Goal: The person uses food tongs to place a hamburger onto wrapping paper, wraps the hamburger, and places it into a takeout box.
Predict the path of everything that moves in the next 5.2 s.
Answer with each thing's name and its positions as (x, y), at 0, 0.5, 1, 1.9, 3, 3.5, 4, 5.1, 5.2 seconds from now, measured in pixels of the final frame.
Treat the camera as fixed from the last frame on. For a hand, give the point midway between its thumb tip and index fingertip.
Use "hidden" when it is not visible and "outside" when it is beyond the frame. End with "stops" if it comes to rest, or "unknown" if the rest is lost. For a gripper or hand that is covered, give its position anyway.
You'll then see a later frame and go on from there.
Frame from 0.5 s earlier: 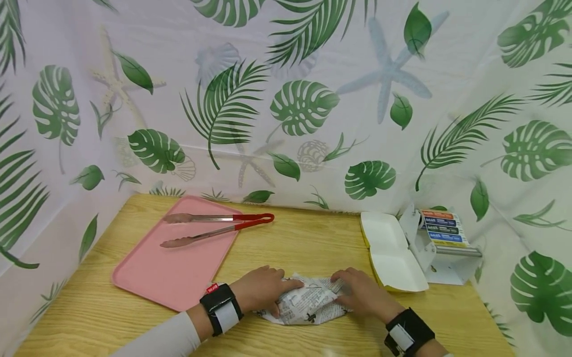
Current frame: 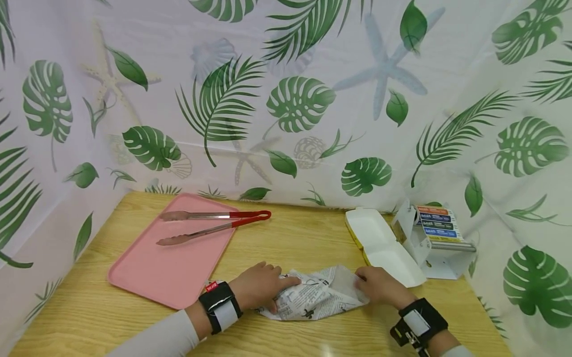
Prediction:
hamburger in newsprint wrapping paper: (308, 296) (305, 294) (296, 302) (290, 301) (282, 297) (282, 299) (279, 298) (273, 301) (273, 301)
left hand: (297, 288) (297, 287) (297, 287) (293, 283) (293, 283) (289, 285) (275, 288) (252, 290) (254, 288)
right hand: (356, 273) (339, 256) (299, 254) (297, 265) (294, 295) (295, 287) (293, 294) stops

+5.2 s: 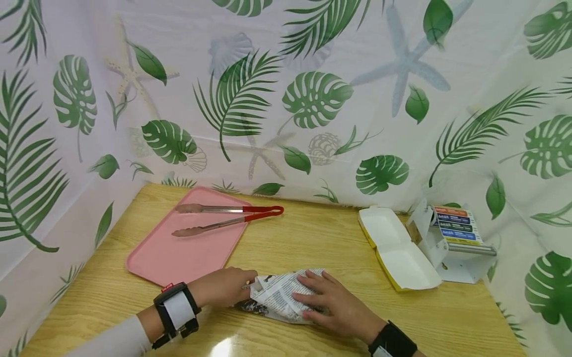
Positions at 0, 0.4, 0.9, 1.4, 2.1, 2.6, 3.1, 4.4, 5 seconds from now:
hamburger in newsprint wrapping paper: (284, 297) (281, 297) (280, 298) (285, 298) (299, 303) (297, 299) (295, 301) (299, 304) (301, 306)
left hand: (265, 282) (264, 278) (238, 290) (269, 268) (321, 272) (306, 303) (297, 293) (311, 294) (307, 293)

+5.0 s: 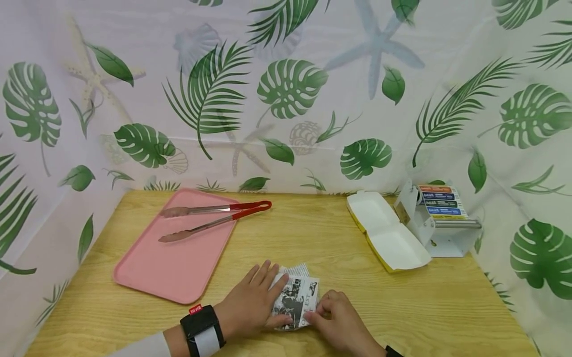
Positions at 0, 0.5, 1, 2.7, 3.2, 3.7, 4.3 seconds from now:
left hand: (299, 285) (294, 290) (292, 295) (298, 292) stops
right hand: (317, 308) (312, 298) (308, 303) (438, 228) (459, 231) (462, 233) (468, 238)

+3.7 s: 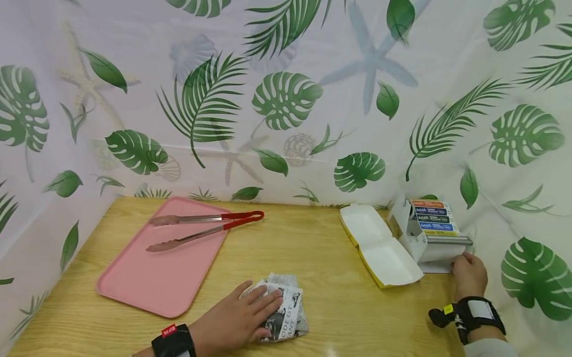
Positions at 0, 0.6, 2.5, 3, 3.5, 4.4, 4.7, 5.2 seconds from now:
yellow label sticker: (441, 233) (441, 233) hidden hidden hidden (300, 303) stops

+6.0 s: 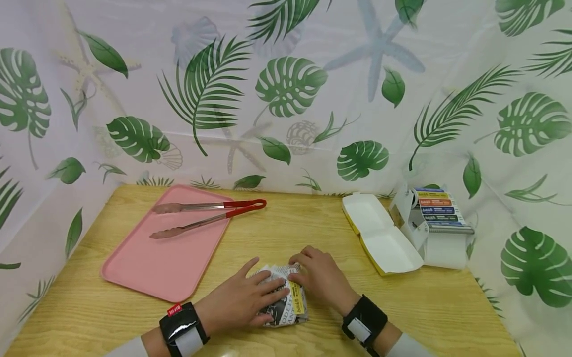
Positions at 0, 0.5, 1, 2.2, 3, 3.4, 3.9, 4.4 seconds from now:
hamburger in newsprint wrapping paper: (282, 296) (279, 295) (280, 296) (281, 296) (280, 296) (274, 297) (267, 297) (264, 298)
white and yellow clamshell takeout box: (380, 232) (380, 232) (380, 232) (380, 232) (380, 236) (358, 257) (326, 289) (321, 290)
yellow label sticker: (298, 295) (293, 279) (297, 289) (299, 297) (281, 299) stops
left hand: (291, 294) (290, 293) (290, 292) (291, 291) (291, 294) (285, 294) (277, 295) (274, 295)
right hand: (299, 264) (300, 293) (307, 310) (310, 319) (376, 268) (346, 289) (312, 333) (301, 313)

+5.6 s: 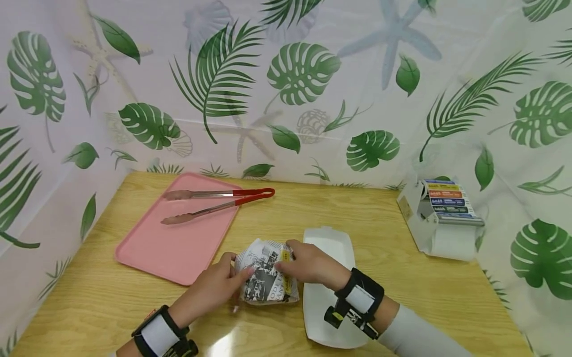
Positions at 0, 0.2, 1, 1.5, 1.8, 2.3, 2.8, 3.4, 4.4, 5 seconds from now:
hamburger in newsprint wrapping paper: (267, 273) (288, 267) (332, 304) (333, 310) (333, 313) (333, 311) (332, 315) (332, 317) stops
yellow label sticker: (287, 276) (312, 274) (370, 311) (368, 315) (363, 310) (362, 315) (358, 317) (354, 321) (353, 324) (351, 327)
left hand: (262, 256) (281, 249) (325, 281) (327, 287) (327, 298) (322, 297) (326, 308) (326, 310) (326, 313) (317, 267)
right hand: (291, 248) (314, 244) (356, 278) (357, 286) (355, 298) (357, 304) (356, 309) (354, 313) (354, 312) (366, 269)

